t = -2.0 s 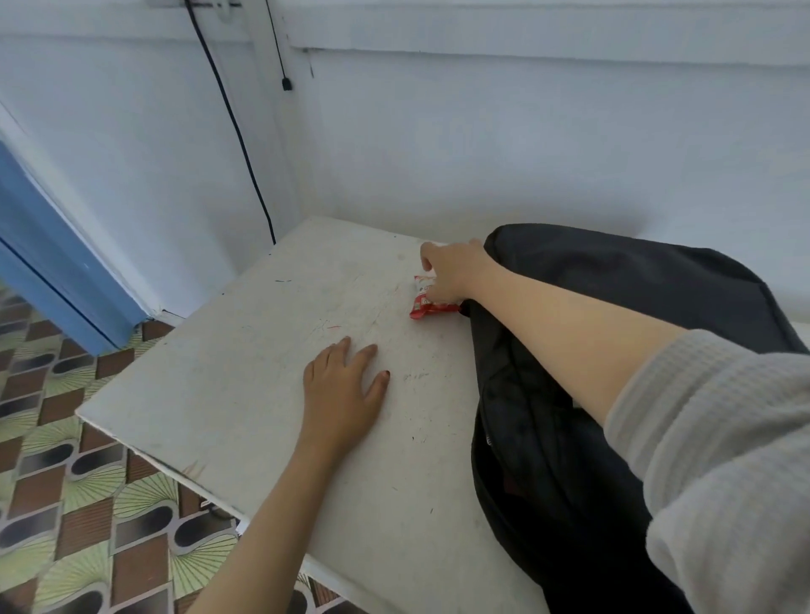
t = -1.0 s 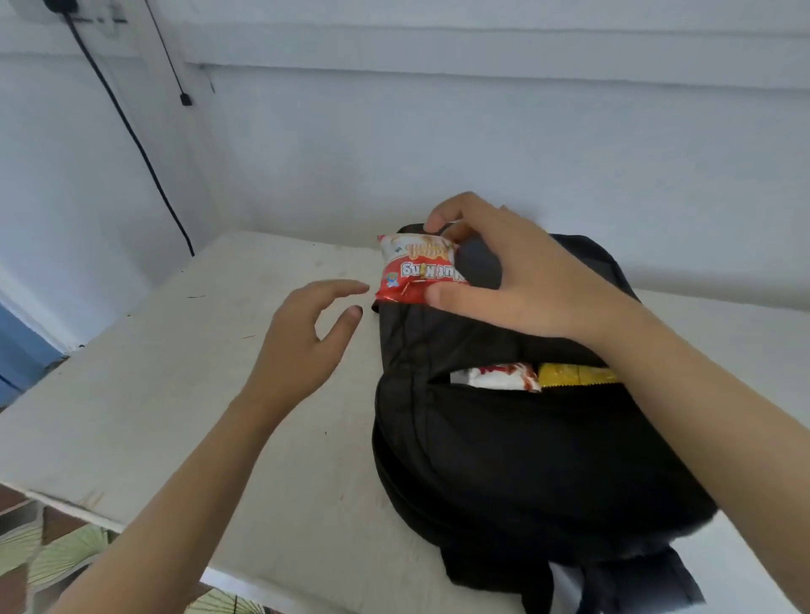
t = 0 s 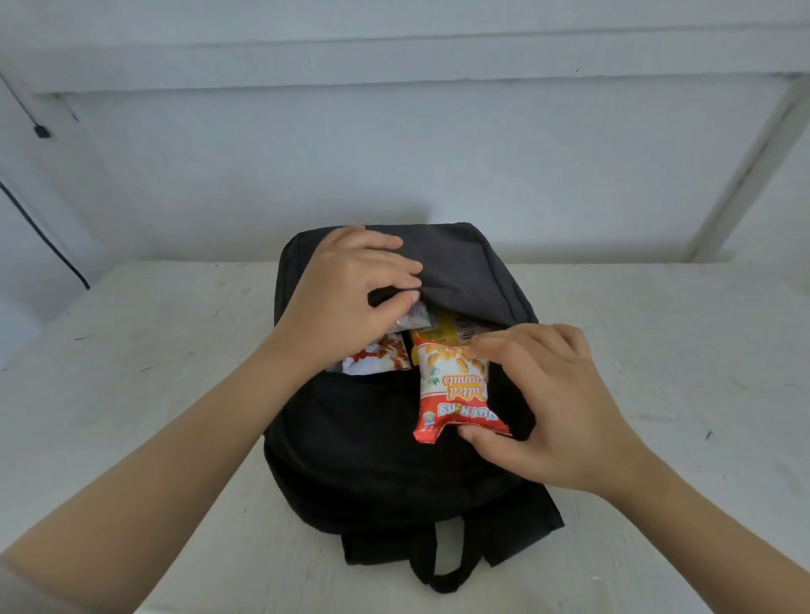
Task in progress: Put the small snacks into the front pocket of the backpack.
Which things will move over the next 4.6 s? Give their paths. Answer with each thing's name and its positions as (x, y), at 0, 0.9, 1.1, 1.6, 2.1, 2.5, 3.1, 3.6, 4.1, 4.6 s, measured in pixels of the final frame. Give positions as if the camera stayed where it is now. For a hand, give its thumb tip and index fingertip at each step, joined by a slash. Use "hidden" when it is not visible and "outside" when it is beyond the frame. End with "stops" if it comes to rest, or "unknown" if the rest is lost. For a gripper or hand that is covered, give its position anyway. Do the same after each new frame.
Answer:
red and white peanut packet: (454, 390) (464, 348) (470, 340) (445, 312) (460, 313) (472, 314) hidden hidden hidden hidden
left hand: (417, 286)/(421, 281) (419, 270)/(424, 262) (417, 270)/(424, 261) (422, 290)/(428, 272) (390, 318)/(418, 268) (435, 303)/(454, 272) (436, 354)/(448, 302) (415, 356)/(415, 276) (523, 348)/(497, 373) (516, 346)/(505, 357)
right hand: (452, 425)/(461, 353) (459, 356)/(486, 337) (469, 347)/(496, 336) (458, 325)/(501, 262) (482, 322)/(523, 261) (494, 315)/(528, 275) (531, 360)/(541, 367) (530, 371)/(537, 377) (522, 371)/(521, 364) (559, 349)/(536, 313)

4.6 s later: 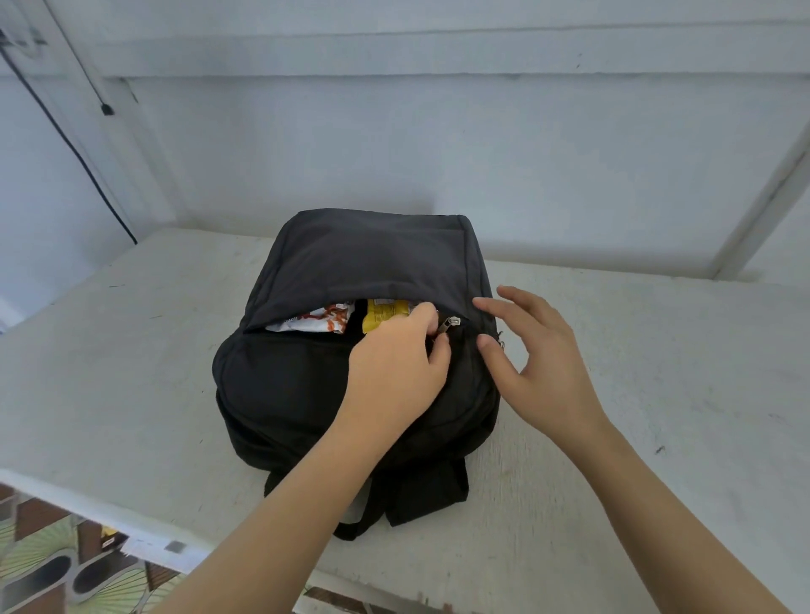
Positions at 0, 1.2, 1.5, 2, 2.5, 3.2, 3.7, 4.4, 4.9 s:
left hand: (448, 325)/(436, 334) (297, 339)/(293, 365) (286, 334)/(290, 329) (313, 326)/(312, 282) (308, 321)/(308, 280) (298, 292)/(307, 289) (298, 310)/(309, 296) (331, 334)/(303, 348) (306, 342)/(297, 371)
right hand: (482, 330)/(474, 297) (402, 328)/(390, 283) (391, 317)/(385, 301) (317, 363)/(328, 321) (325, 356)/(335, 294) (336, 328)/(348, 337) (332, 348)/(345, 365) (359, 343)/(349, 294) (359, 327)/(352, 314)

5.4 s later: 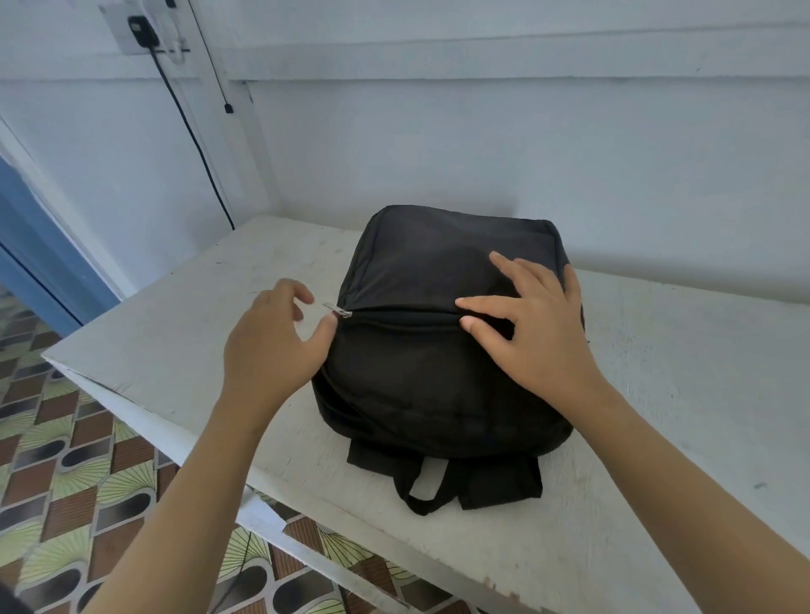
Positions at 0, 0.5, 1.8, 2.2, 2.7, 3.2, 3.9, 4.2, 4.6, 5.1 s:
black backpack: (451, 332) (449, 333) (468, 345) (461, 338) (463, 339) (457, 345) (449, 333) (449, 336) stops
left hand: (327, 313)/(310, 303) (540, 362)/(547, 311) (536, 402)/(514, 437) (556, 478)/(523, 491) (497, 468)/(486, 490) (409, 461)/(394, 478) (296, 345)/(277, 361) (312, 314)/(295, 325) (315, 303)/(317, 284) (381, 469)/(421, 424)
right hand: (469, 314)/(461, 298) (594, 353)/(575, 339) (570, 470)/(560, 478) (590, 421)/(574, 357) (529, 439)/(511, 412) (453, 457)/(441, 410) (467, 450)/(454, 438) (471, 454)/(453, 437) (479, 465)/(461, 426) (530, 459)/(502, 396)

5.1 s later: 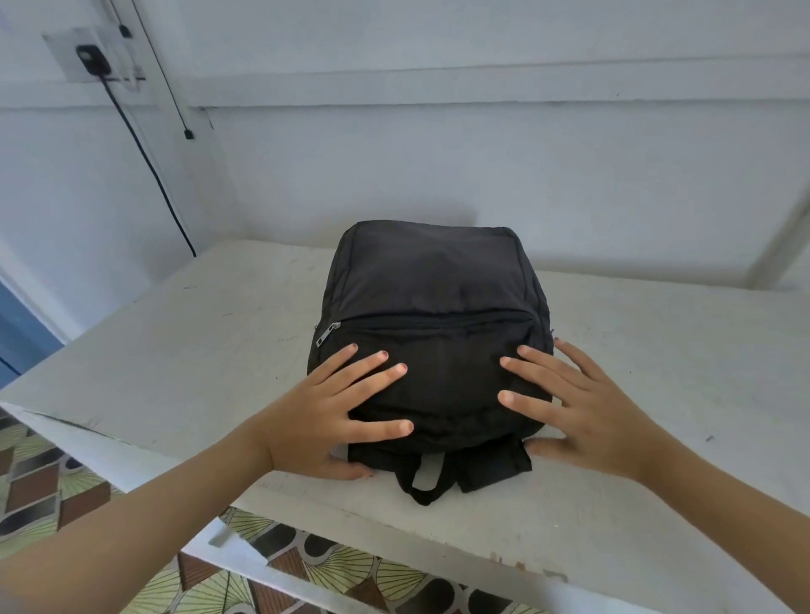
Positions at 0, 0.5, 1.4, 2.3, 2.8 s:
black backpack: (433, 337) (424, 314) (436, 143) (454, 143) (460, 151)
left hand: (381, 466)/(416, 415) (387, 422)/(409, 380) (397, 98)/(365, 2) (420, 175)/(357, 125) (426, 154)/(357, 113)
right hand: (518, 437)/(489, 379) (516, 345)/(476, 318) (467, 185)/(500, 51) (479, 200)/(564, 127) (502, 176)/(588, 107)

